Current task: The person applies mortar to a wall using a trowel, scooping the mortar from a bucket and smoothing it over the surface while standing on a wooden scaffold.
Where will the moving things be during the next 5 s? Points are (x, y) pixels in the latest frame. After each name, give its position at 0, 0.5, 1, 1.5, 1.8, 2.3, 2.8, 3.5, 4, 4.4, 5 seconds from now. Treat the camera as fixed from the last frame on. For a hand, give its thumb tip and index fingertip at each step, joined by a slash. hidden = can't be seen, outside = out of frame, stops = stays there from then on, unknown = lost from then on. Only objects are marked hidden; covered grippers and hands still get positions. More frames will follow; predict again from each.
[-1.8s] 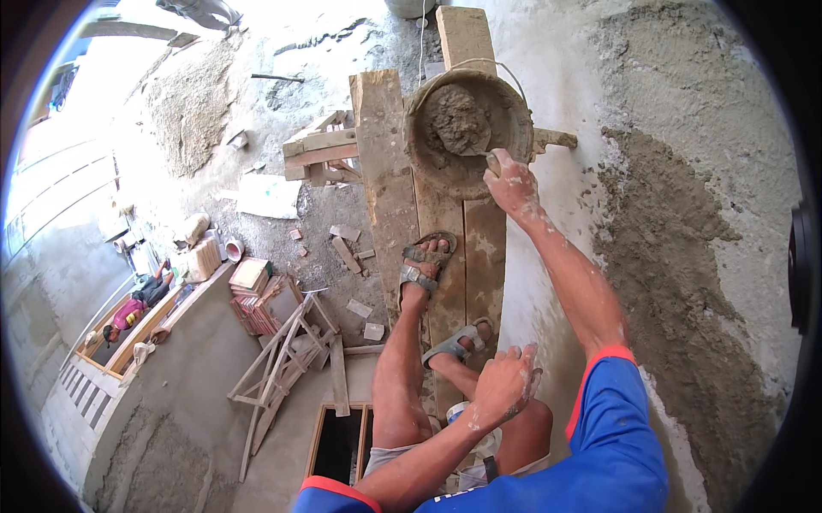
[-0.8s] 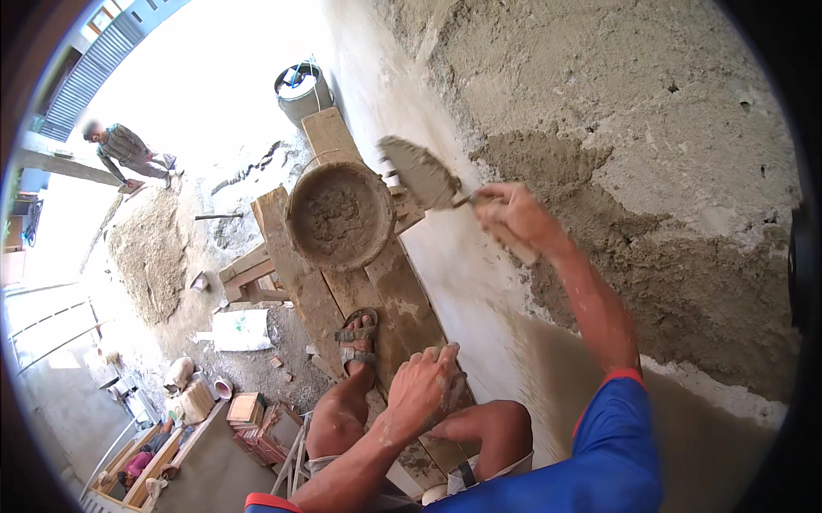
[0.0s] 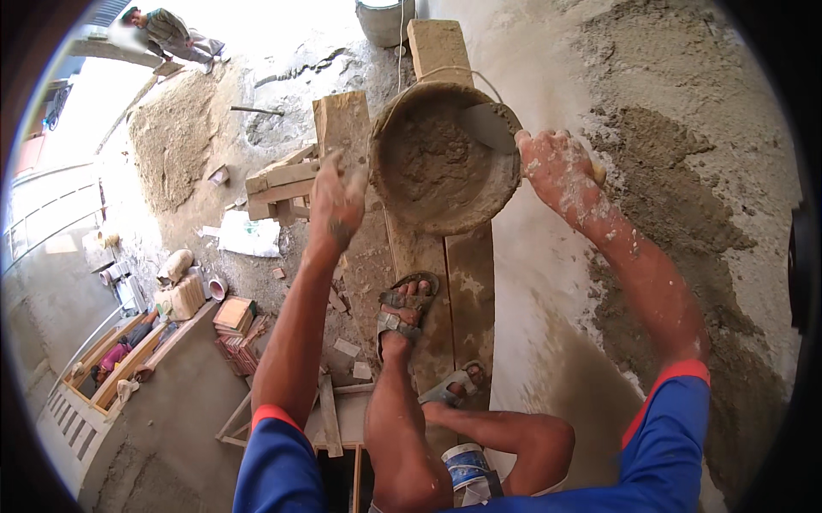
metal trowel with wooden handle: (503, 135) (467, 183) (485, 192) (723, 222) (690, 229) (511, 194) (512, 202) (509, 173) (697, 146) (608, 182) (696, 196)
mortar bucket with wire handle: (444, 159) (451, 167) (452, 173) (456, 173) (454, 172) (472, 176) (476, 178) (454, 180) (450, 178) (444, 176) (439, 174)
left hand: (363, 169)/(341, 155) (392, 153)/(390, 163) (378, 165)/(379, 182) (378, 160)/(382, 172) (381, 160)/(380, 175) (426, 171)/(413, 189) (436, 173)/(429, 174) (382, 178)/(384, 185) (373, 182)/(376, 186) (370, 180)/(370, 171) (366, 177)/(367, 166)
right hand: (539, 157)/(534, 148) (493, 204)/(494, 186) (520, 234)/(528, 205) (735, 265)/(736, 251) (703, 278)/(708, 251) (539, 208)/(537, 196) (523, 227)/(522, 207) (540, 219)/(548, 189) (696, 157)/(696, 150) (619, 210)/(629, 198) (695, 222)/(704, 214)

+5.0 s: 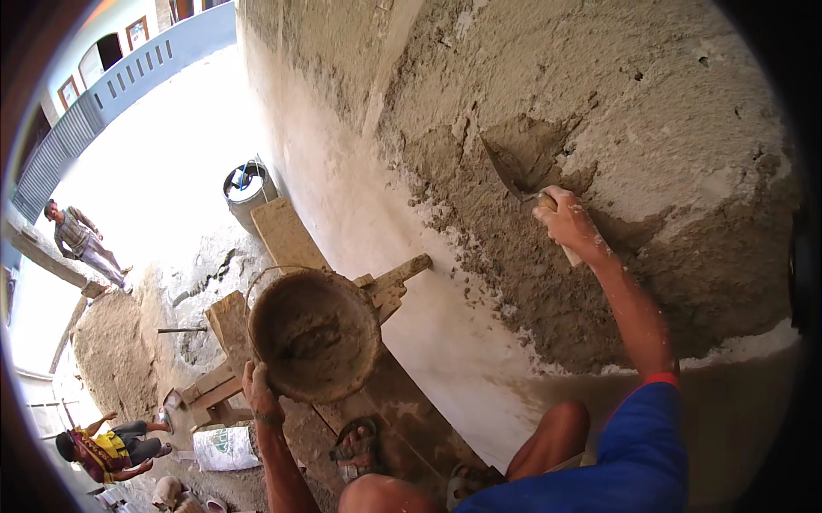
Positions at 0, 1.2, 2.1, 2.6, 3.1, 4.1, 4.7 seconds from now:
metal trowel with wooden handle: (524, 190) (453, 223) (373, 342) (364, 323) (354, 221) (384, 344) (373, 332)
mortar bucket with wire handle: (313, 336) (321, 332) (329, 336) (320, 334) (315, 338) (341, 328) (332, 328)
left hand: (260, 364)/(260, 355) (278, 348)/(281, 351) (306, 350)/(299, 357) (276, 354)/(280, 358) (266, 358)/(272, 362) (325, 344)/(312, 348) (294, 350)/(288, 354)
right hand: (538, 210)/(544, 194) (499, 245)/(488, 223) (392, 352)/(386, 337) (398, 336)/(397, 317) (394, 222)/(390, 211) (405, 348)/(393, 334) (408, 343)/(400, 326)

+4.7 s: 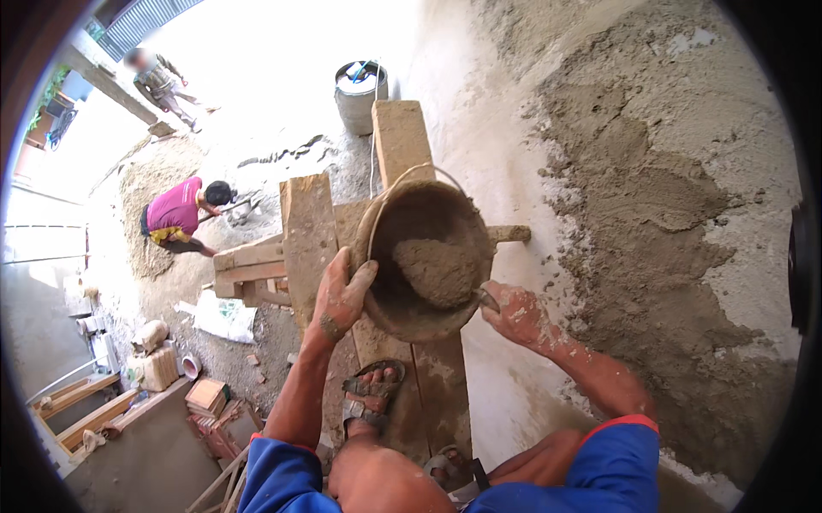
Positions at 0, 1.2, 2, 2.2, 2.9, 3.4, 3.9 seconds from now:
metal trowel with wooden handle: (456, 282) (563, 169) (649, 169) (667, 150) (599, 196) (464, 289) (451, 277)
mortar bucket with wire handle: (421, 260) (407, 258) (403, 258) (403, 259) (414, 259) (443, 267) (430, 265)
left hand: (369, 266)/(358, 267) (339, 263)/(342, 266) (336, 261)/(341, 265) (335, 260)/(340, 263) (354, 259)/(349, 264) (416, 273)/(396, 266) (388, 267)/(375, 266)
right hand: (486, 310)/(486, 290) (574, 183)/(579, 169) (654, 192)/(663, 180) (680, 192)/(690, 168) (633, 235)/(629, 202) (486, 305)/(480, 283) (475, 308)/(478, 290)

